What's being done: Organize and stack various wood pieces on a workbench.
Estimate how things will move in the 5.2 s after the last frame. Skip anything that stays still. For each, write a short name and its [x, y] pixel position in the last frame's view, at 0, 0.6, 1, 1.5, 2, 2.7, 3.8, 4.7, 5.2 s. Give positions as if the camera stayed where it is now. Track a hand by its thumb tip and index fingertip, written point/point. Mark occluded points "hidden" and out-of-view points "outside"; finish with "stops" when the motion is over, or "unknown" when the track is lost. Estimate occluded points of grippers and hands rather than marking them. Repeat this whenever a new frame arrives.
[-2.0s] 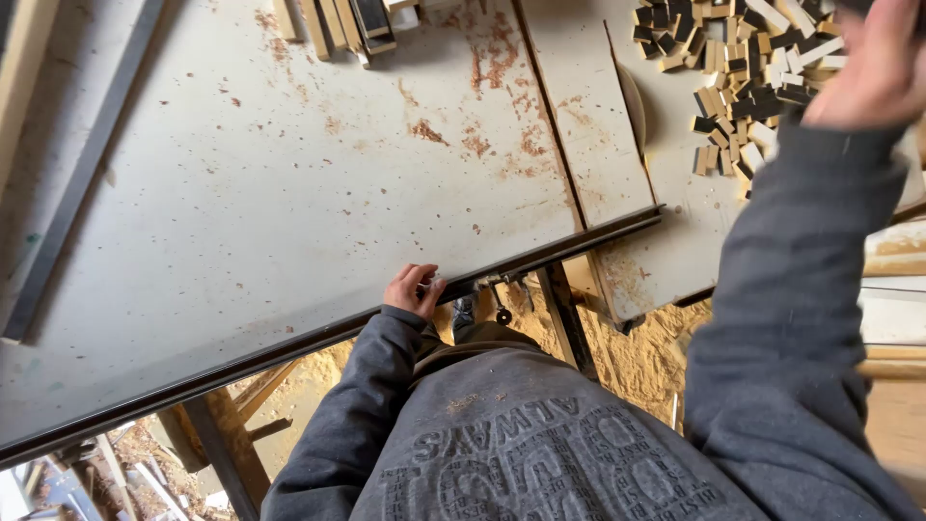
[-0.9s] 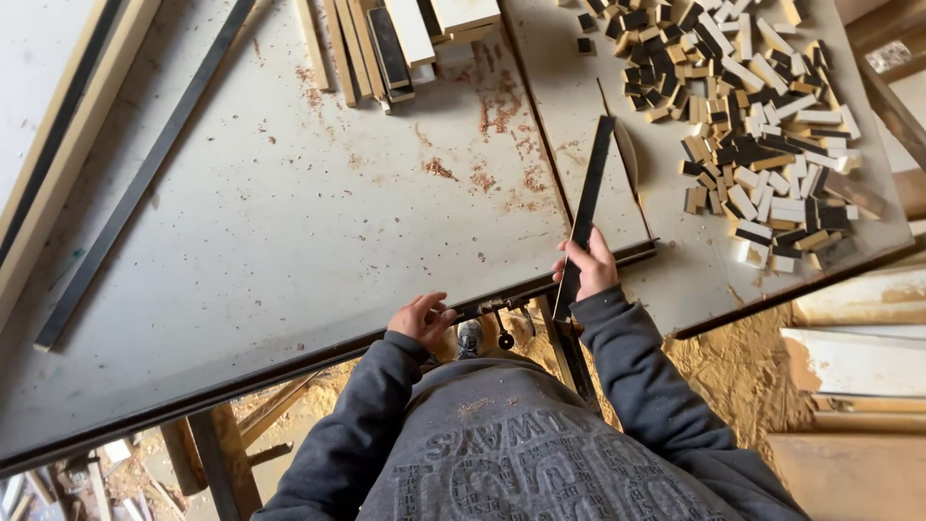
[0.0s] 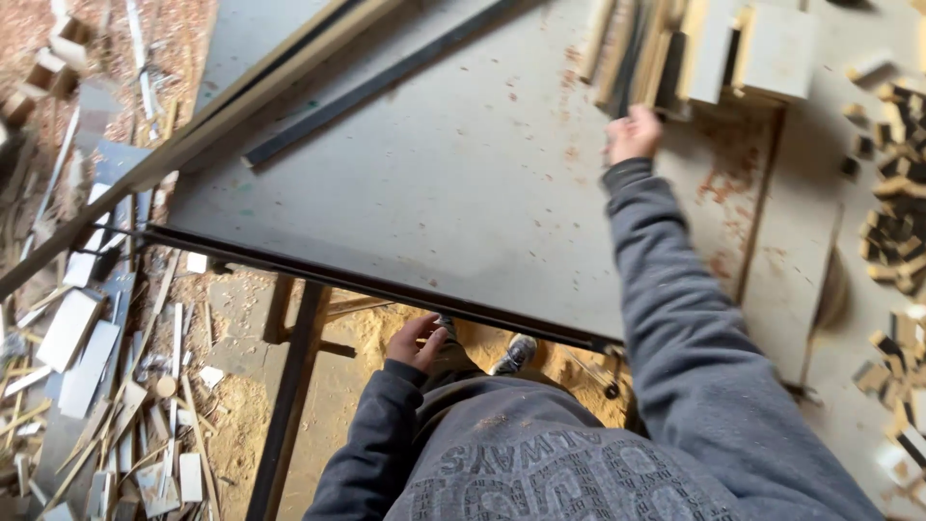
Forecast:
short black wood strip: [629, 58] [750, 121] stops
long white-faced wood strip: [253, 104] [253, 104] [312, 96] [260, 101] [329, 223] [641, 393] [756, 438] [741, 425] [736, 422]
white sliding saw table with black fence: [470, 152] [470, 152] [470, 152] [470, 152] [470, 152] [470, 152] [549, 144] [545, 140] [542, 140]
left hand: [442, 333]/[436, 317] [372, 159]/[353, 128] [316, 137]/[299, 112] [285, 106]/[274, 109] [257, 196]/[231, 220] [467, 285]/[445, 290] [543, 336]/[535, 331] [533, 325]/[526, 328] [532, 323]/[525, 327]
right hand: [622, 117]/[625, 107] [565, 290]/[571, 273] [545, 336]/[548, 322] [545, 331]/[548, 321] [558, 336]/[558, 326] [664, 373]/[678, 362] [690, 373]/[692, 377] stops

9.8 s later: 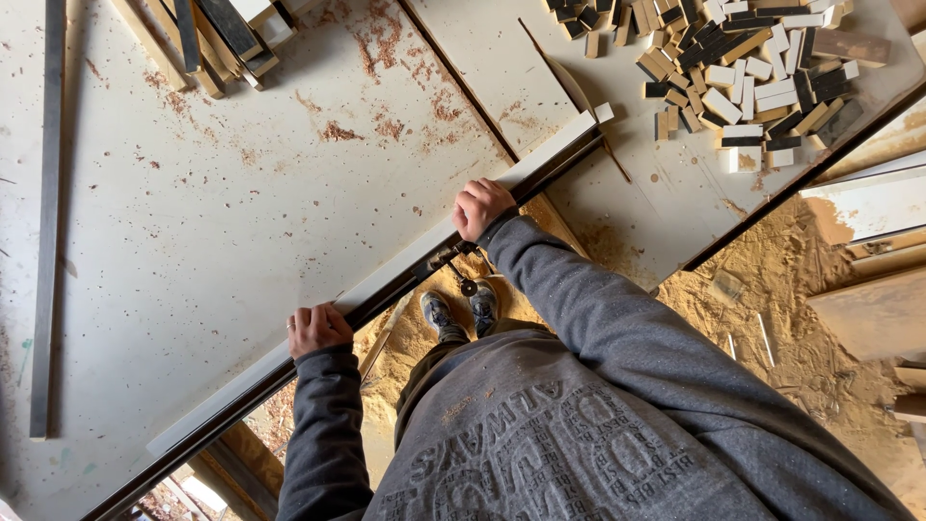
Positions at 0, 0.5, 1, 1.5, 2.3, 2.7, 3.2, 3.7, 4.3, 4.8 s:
long white-faced wood strip: [379, 279] [379, 281] [385, 295] [393, 281] [395, 274] [389, 272] [383, 274] [396, 290] [399, 288] [401, 277]
left hand: [322, 307]/[326, 309] [323, 308]/[327, 312] [349, 315]/[338, 315] [361, 301]/[348, 302] [344, 296]/[346, 304] [346, 290]/[346, 299] [347, 289]/[342, 295] [371, 304]/[360, 306] [368, 305]/[363, 302] [360, 296]/[361, 296]
right hand: [461, 204]/[466, 208] [461, 204]/[466, 208] [469, 220]/[472, 223] [465, 216]/[469, 219] [466, 208]/[470, 211] [465, 201]/[468, 205] [458, 198]/[461, 203] [472, 223]/[476, 228] [472, 223]/[477, 226] [472, 214]/[478, 218]

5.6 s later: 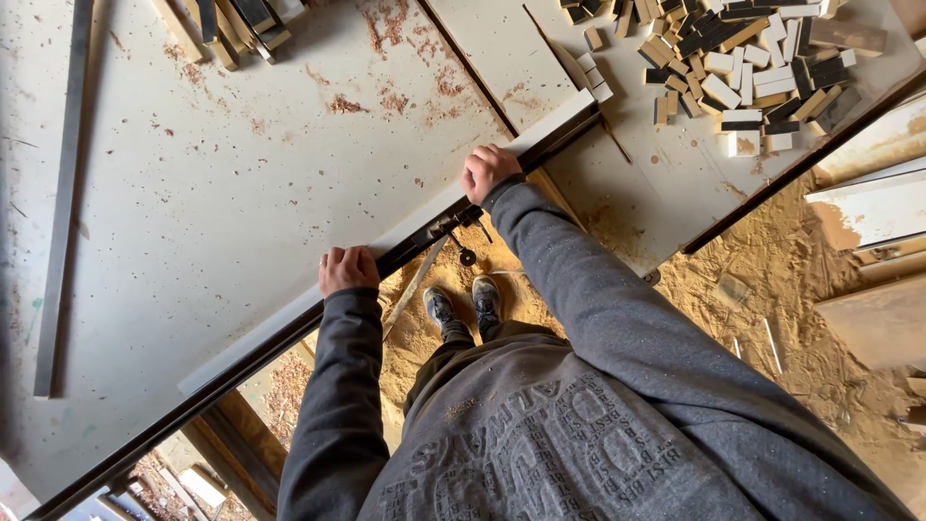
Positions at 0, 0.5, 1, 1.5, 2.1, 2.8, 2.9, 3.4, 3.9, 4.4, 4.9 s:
long white-faced wood strip: [391, 239] [393, 262] [402, 259] [404, 251] [405, 243] [398, 239] [398, 240] [400, 241] [397, 234] [405, 258] [420, 257]
white sliding saw table with black fence: [217, 127] [219, 134] [215, 140] [211, 132] [210, 127] [221, 127] [222, 129] [224, 131] [222, 129] [229, 139] [222, 146]
left hand: [360, 248]/[360, 252] [374, 269]/[365, 267] [382, 267]/[371, 268] [384, 265]/[374, 258] [369, 255]/[370, 256] [372, 248]/[373, 254] [372, 247]/[373, 254] [373, 247]/[373, 254] [368, 244]/[365, 251] [379, 274]/[368, 271] [398, 273]/[381, 275]
right hand: [469, 168]/[474, 173] [478, 196]/[482, 201] [476, 201]/[479, 205] [475, 196]/[477, 200] [475, 189]/[477, 196] [474, 180]/[476, 185] [474, 179]/[476, 185] [475, 178]/[476, 185] [467, 172]/[470, 178] [483, 197]/[486, 202] [484, 204]/[485, 210]

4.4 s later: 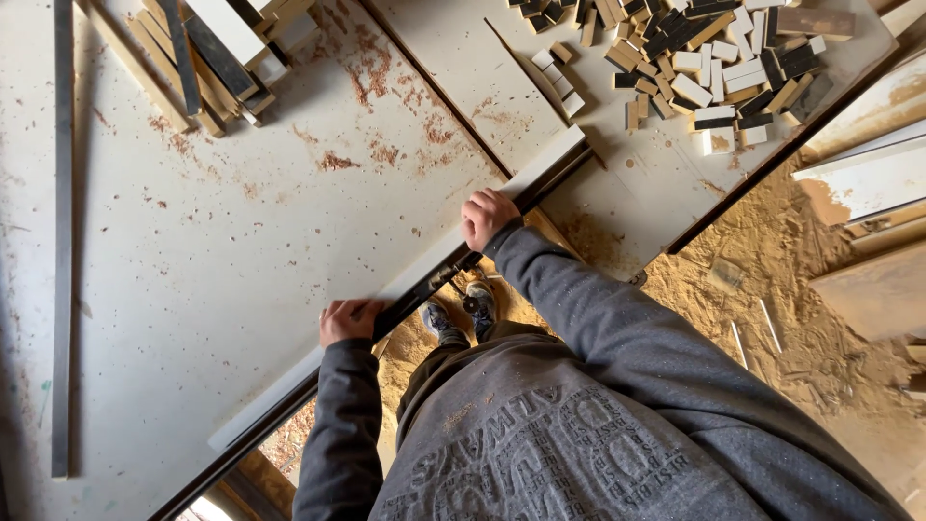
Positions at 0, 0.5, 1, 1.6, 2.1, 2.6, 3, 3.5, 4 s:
long white-faced wood strip: [401, 284] [415, 280] [412, 279] [408, 280] [396, 260] [405, 281] [416, 277] [419, 269] [415, 270]
left hand: [378, 302]/[367, 301] [396, 299]/[379, 302] [391, 298]/[377, 296] [378, 293]/[378, 296] [369, 273]/[366, 277] [383, 296]/[374, 291] [398, 293]/[388, 288] [389, 287]/[383, 288] [381, 284]/[381, 289]
right hand: [470, 214]/[473, 219] [472, 220]/[474, 226] [475, 218]/[478, 223] [478, 209]/[480, 216] [460, 189]/[463, 195] [476, 209]/[476, 217] [479, 220]/[478, 224] [476, 211]/[477, 218] [475, 208]/[477, 213]

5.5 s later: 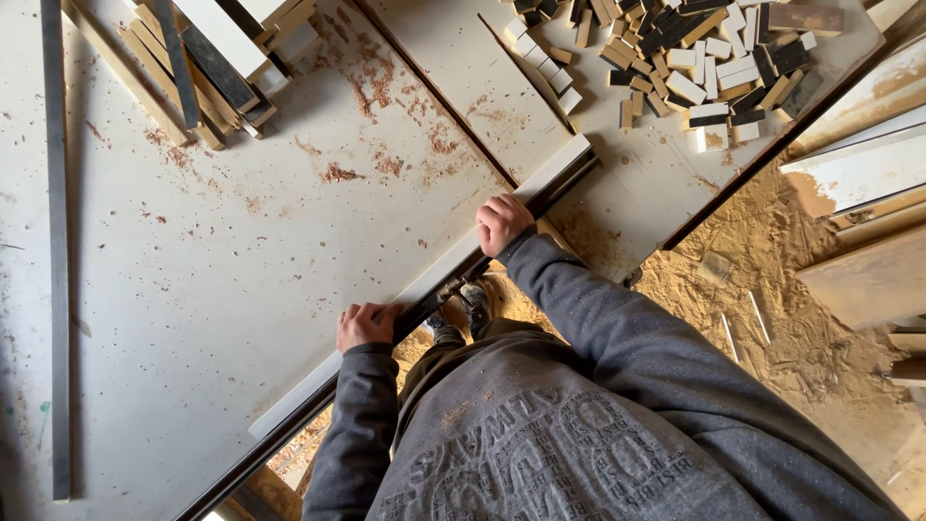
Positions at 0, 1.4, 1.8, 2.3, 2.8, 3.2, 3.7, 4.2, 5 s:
long white-faced wood strip: [424, 284] [427, 268] [425, 255] [421, 260] [437, 279] [448, 264] [447, 258] [439, 265] [431, 255]
left hand: [399, 306]/[383, 312] [395, 285]/[393, 288] [389, 273]/[387, 279] [386, 285]/[381, 284] [406, 307]/[386, 313] [419, 294]/[398, 302] [400, 290]/[396, 296] [397, 287]/[395, 295] [392, 281]/[384, 288]
right hand: [489, 217]/[489, 224] [483, 209]/[485, 215] [476, 194]/[479, 202] [470, 193]/[473, 202] [490, 223]/[491, 229] [490, 221]/[489, 227] [486, 217]/[486, 223] [485, 213]/[486, 221] [472, 196]/[476, 206]

